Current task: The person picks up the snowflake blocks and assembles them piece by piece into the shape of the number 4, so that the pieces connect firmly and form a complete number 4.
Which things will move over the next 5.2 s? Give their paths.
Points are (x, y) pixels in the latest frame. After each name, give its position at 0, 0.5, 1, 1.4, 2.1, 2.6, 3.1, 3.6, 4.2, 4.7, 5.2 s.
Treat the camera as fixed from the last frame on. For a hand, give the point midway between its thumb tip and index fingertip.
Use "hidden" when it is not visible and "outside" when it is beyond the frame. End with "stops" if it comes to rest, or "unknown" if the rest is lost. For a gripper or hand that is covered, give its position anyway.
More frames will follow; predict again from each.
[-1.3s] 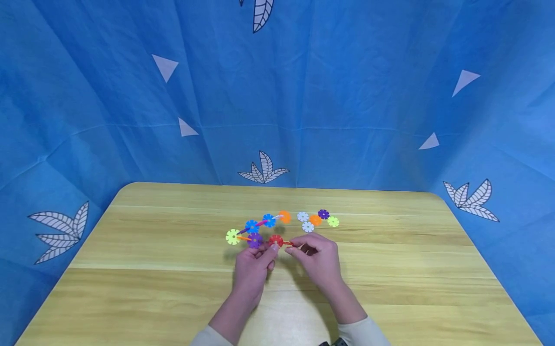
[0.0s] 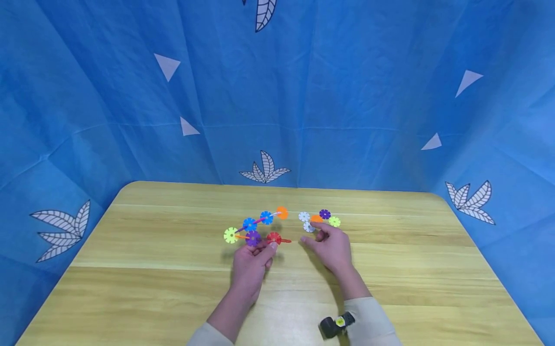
white snowflake block: (309, 227) (306, 231) (306, 231) (307, 235) (305, 239) (301, 241) (296, 244) (296, 245) (296, 243) (296, 245) (295, 247)
right hand: (307, 231) (306, 234) (309, 231) (310, 236) (308, 240) (304, 245) (298, 249) stops

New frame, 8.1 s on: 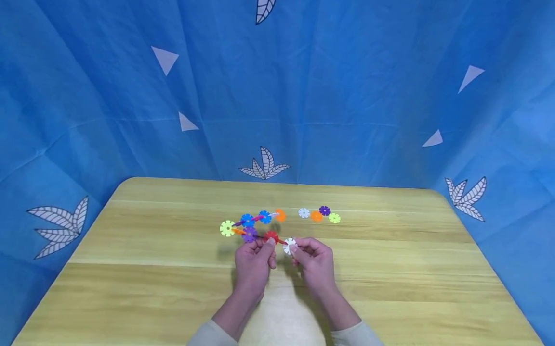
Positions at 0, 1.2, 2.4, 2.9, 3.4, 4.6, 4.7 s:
white snowflake block: (290, 246) (298, 238) (290, 230) stops
right hand: (292, 244) (300, 234) (332, 221) (334, 217) (335, 217) (336, 223) (336, 223)

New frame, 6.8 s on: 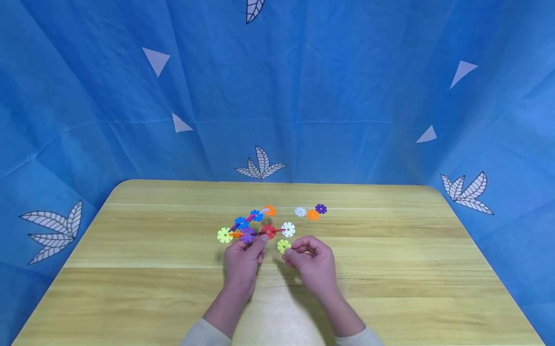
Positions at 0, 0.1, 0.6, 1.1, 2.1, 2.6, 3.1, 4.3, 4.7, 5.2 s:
white snowflake block: (288, 229) (288, 229) (289, 230) (289, 231) (291, 231) (291, 236) (294, 240) (294, 240) (291, 233) (290, 232)
lime green snowflake block: (284, 246) (282, 246) (275, 246) (273, 246) (273, 247) (273, 246) (274, 248) (274, 248) (272, 247) (270, 245)
right hand: (290, 250) (288, 251) (282, 251) (279, 252) (282, 241) (275, 244) (274, 246) (276, 245) (291, 234) (311, 218)

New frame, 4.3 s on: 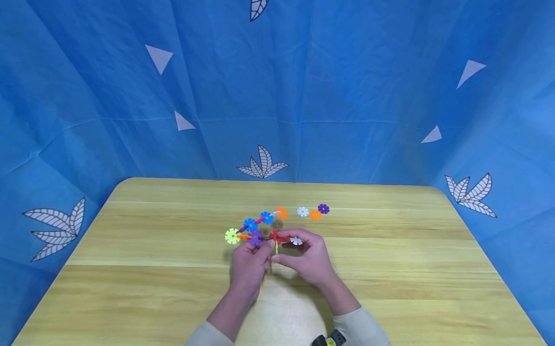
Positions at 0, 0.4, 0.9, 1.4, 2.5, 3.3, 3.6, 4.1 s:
white snowflake block: (297, 240) (294, 234) (292, 233) (291, 232) (290, 232) (289, 231) (289, 229) (288, 226)
orange snowflake block: (316, 215) (316, 215) (316, 215) (316, 215) (311, 221) (314, 223) (313, 224) (312, 231)
left hand: (276, 243) (273, 241) (271, 239) (270, 238) stops
right hand: (278, 246) (293, 235) (314, 218) (316, 216) (314, 220) (316, 224) (316, 225) (316, 232)

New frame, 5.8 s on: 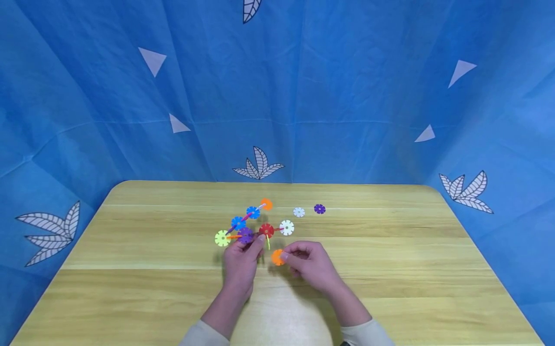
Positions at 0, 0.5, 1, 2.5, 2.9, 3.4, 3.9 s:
right hand: (283, 255) (277, 257) (276, 255) stops

